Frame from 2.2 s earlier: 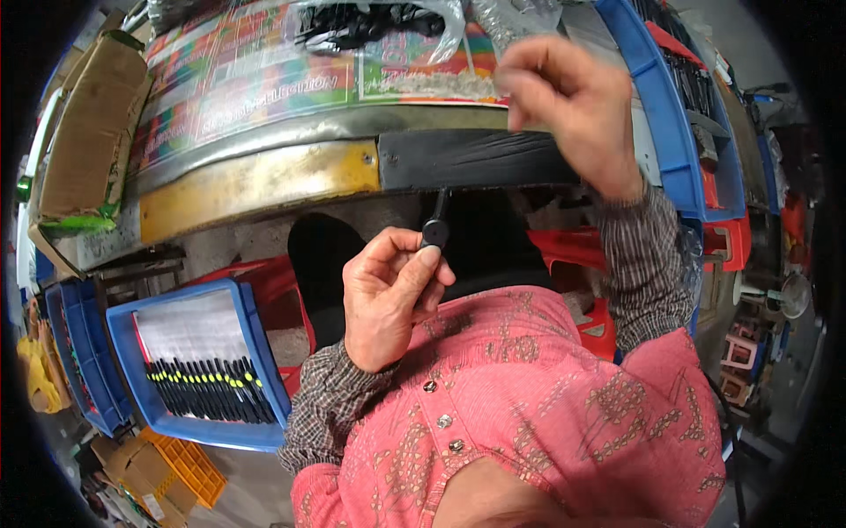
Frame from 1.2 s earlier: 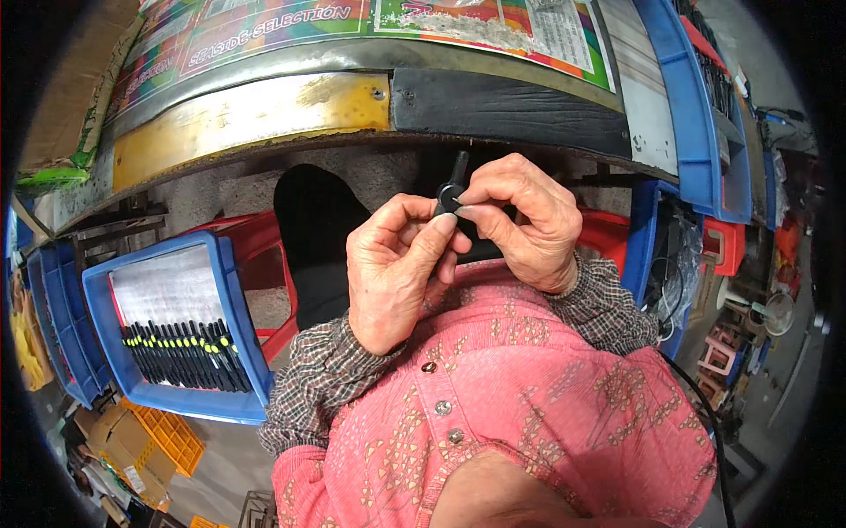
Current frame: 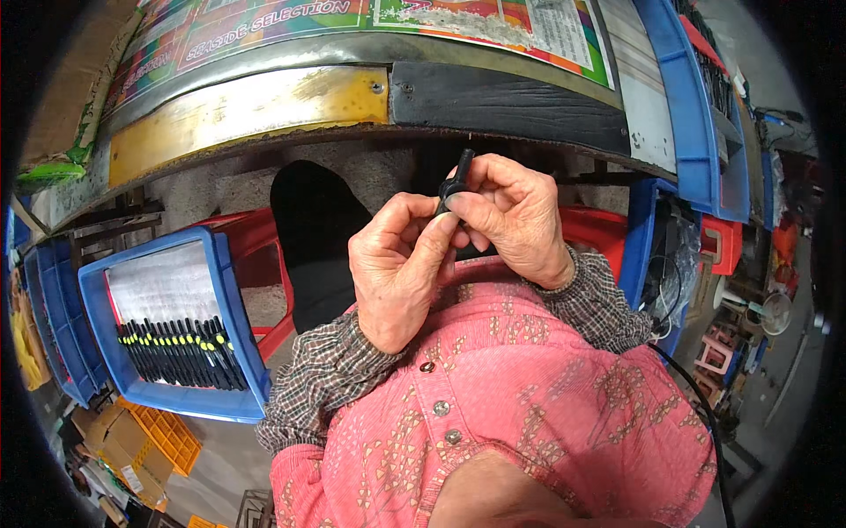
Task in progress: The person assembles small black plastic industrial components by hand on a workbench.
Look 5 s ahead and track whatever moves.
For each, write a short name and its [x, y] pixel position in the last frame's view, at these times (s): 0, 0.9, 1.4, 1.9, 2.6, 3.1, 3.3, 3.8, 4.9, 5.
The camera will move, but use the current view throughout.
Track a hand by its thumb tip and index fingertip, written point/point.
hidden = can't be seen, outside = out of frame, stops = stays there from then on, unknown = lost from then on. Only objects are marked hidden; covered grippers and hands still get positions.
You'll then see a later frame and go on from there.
black plastic drawing compass: [447, 198] [439, 198] [438, 199] [438, 199] [457, 215] [442, 202] [441, 202] [442, 203] [451, 203] [454, 201]
right hand: [450, 198]/[456, 197] [448, 195]/[439, 189] [446, 190]/[438, 187] [446, 193]/[435, 180] [464, 178]/[454, 195] [445, 201]/[440, 191] [445, 200]/[441, 193] [450, 197]/[440, 183] [458, 176]/[458, 184] [465, 180]/[463, 182]

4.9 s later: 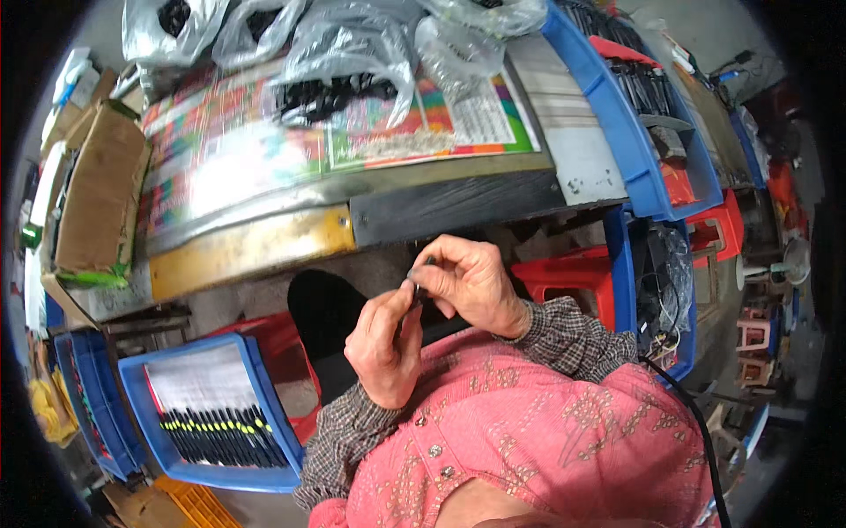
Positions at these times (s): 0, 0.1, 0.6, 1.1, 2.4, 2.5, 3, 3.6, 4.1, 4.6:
black plastic drawing compass: [415, 293] [416, 292] [408, 280] [400, 279] [393, 286] stops
round black cap with yellow-green center: hidden hidden hidden hidden [457, 176] [452, 199] [416, 276] stops
left hand: [409, 312]/[407, 293] [412, 310]/[410, 290] [407, 299]/[401, 278] [397, 298]/[391, 276] [392, 308]/[385, 283] stops
right hand: [414, 273]/[417, 277] [418, 276]/[419, 276] [511, 34]/[507, 32] outside [460, 196]/[449, 163] [456, 217]/[445, 181] [425, 289]/[417, 261] [420, 292]/[412, 265] [424, 288]/[413, 264] [418, 291]/[412, 267]

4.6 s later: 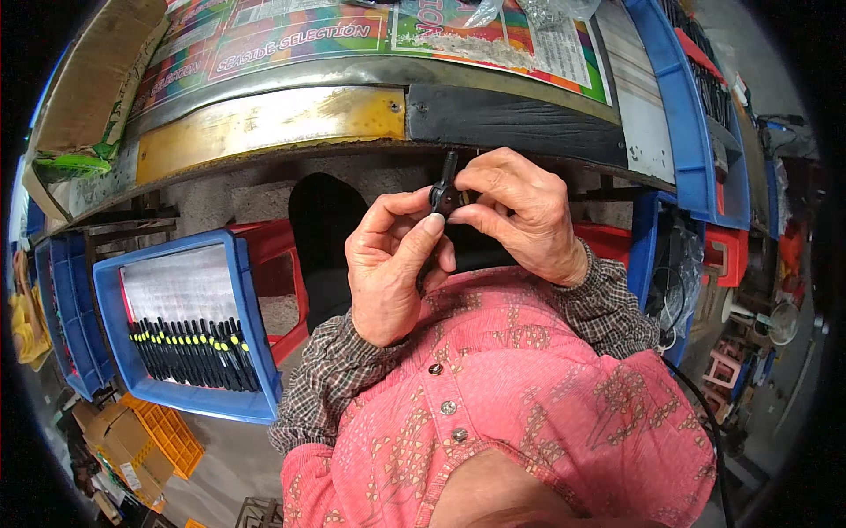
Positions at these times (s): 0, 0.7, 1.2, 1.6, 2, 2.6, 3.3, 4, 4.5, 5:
black plastic drawing compass: [440, 201] [455, 203] [463, 202] [467, 202] [468, 203] [470, 205] [465, 202] [457, 199] [452, 200] [442, 201]
round black cap with yellow-green center: [461, 199] [471, 204] [477, 202] [479, 202] [480, 203] [482, 205] [477, 200] [471, 198] [472, 207] [460, 215]
left hand: [432, 223]/[433, 196] [452, 224]/[448, 199] [459, 227]/[457, 197] [459, 226]/[457, 197] [460, 235]/[460, 201] [460, 237]/[460, 202] [454, 230]/[454, 197] [451, 227]/[447, 194] [450, 226]/[446, 195] [439, 222]/[439, 196]
right hand: [462, 213]/[465, 182] [460, 223]/[479, 187] [463, 224]/[485, 184] [463, 223]/[489, 187] [463, 225]/[490, 192] [464, 228]/[492, 194] [457, 223]/[484, 193] [460, 219]/[479, 184] [461, 223]/[469, 190] [452, 232]/[463, 199]

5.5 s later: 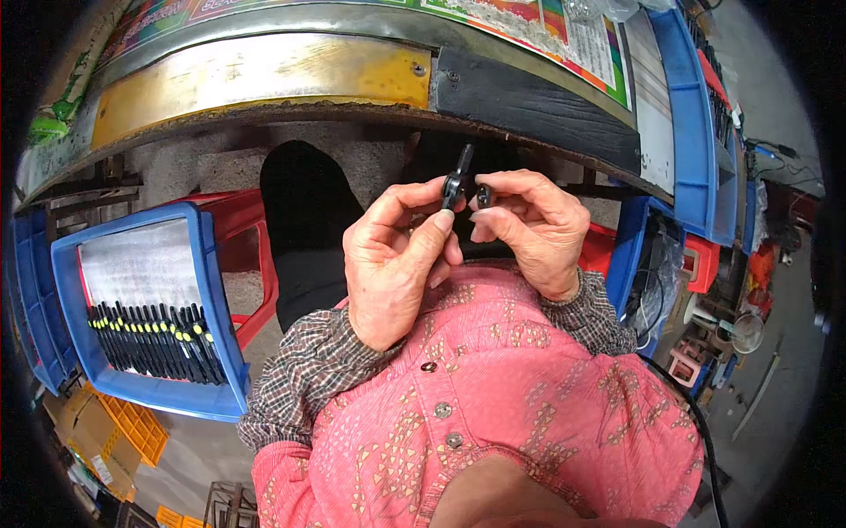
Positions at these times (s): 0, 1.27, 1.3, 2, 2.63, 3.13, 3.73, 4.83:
black plastic drawing compass: [452, 190] [474, 191] stops
left hand: [445, 215]/[449, 184] [461, 222]/[463, 185] [461, 223]/[463, 186] stops
right hand: [475, 217]/[479, 180] [476, 206]/[493, 175] [476, 206]/[493, 175] [474, 205]/[490, 179] [471, 193]/[487, 192] [477, 187]/[486, 195] [479, 190]/[488, 201] [475, 198]/[492, 199]

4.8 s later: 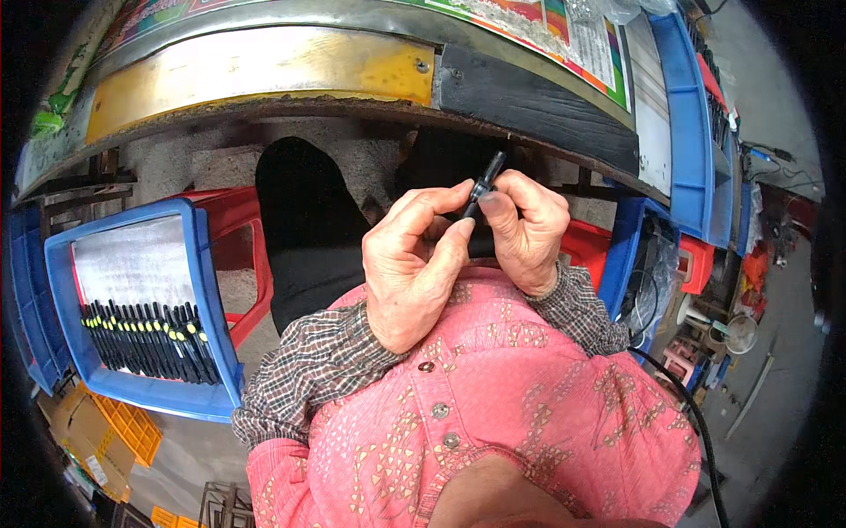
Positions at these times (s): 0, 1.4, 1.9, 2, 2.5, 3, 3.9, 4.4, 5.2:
black plastic drawing compass: [477, 194] [475, 208] [473, 203] [472, 203] [468, 196] [467, 192] [464, 198] [467, 198] [458, 196]
round black cap with yellow-green center: hidden [485, 208] [482, 202] [483, 203] [477, 196] [478, 190] [475, 196] [477, 196] [467, 194]
right hand: [474, 198]/[490, 199] [486, 196]/[488, 149] [466, 221]/[487, 196] [464, 217]/[490, 199] [462, 210]/[487, 194] [458, 204]/[482, 196] [462, 212]/[485, 186] [459, 205]/[485, 198] [450, 209]/[478, 192]

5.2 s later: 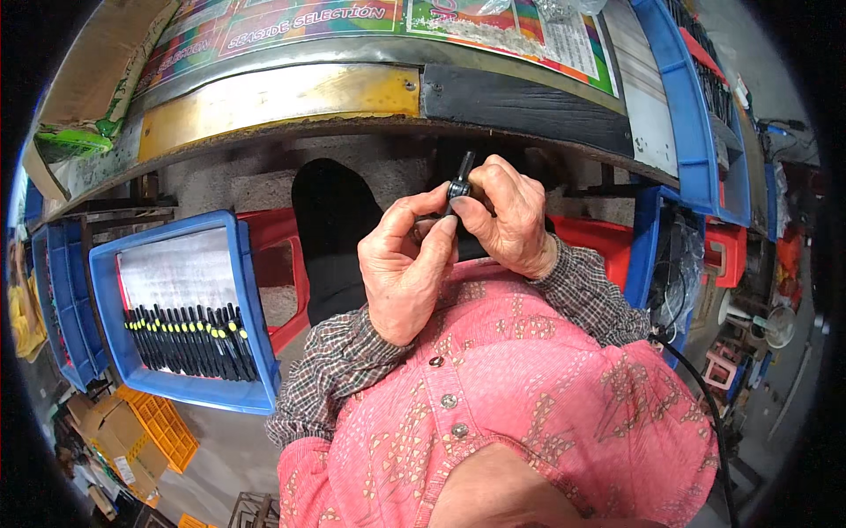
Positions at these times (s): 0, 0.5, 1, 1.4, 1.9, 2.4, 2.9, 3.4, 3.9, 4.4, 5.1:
black plastic drawing compass: [456, 191] [454, 188] [435, 219] [427, 225] [224, 299] [213, 336] [209, 334] hidden hidden hidden hidden
round black cap with yellow-green center: [464, 189] hidden hidden hidden [228, 293] [212, 328] [208, 328] hidden hidden hidden hidden
left hand: [449, 224]/[448, 192] [450, 223]/[448, 191] [428, 246]/[420, 213] [422, 252]/[411, 221] [228, 311]/[219, 297] [213, 341]/[206, 335] [209, 342]/[200, 332] [146, 329]/[140, 315] [55, 310]/[44, 252] [56, 284]/[49, 190] [88, 401]/[40, 266]
right hand: [450, 203]/[474, 187] [449, 193]/[470, 190] [434, 224]/[451, 204] [430, 222]/[445, 204] [426, 219]/[441, 217] [419, 222]/[434, 218] unknown

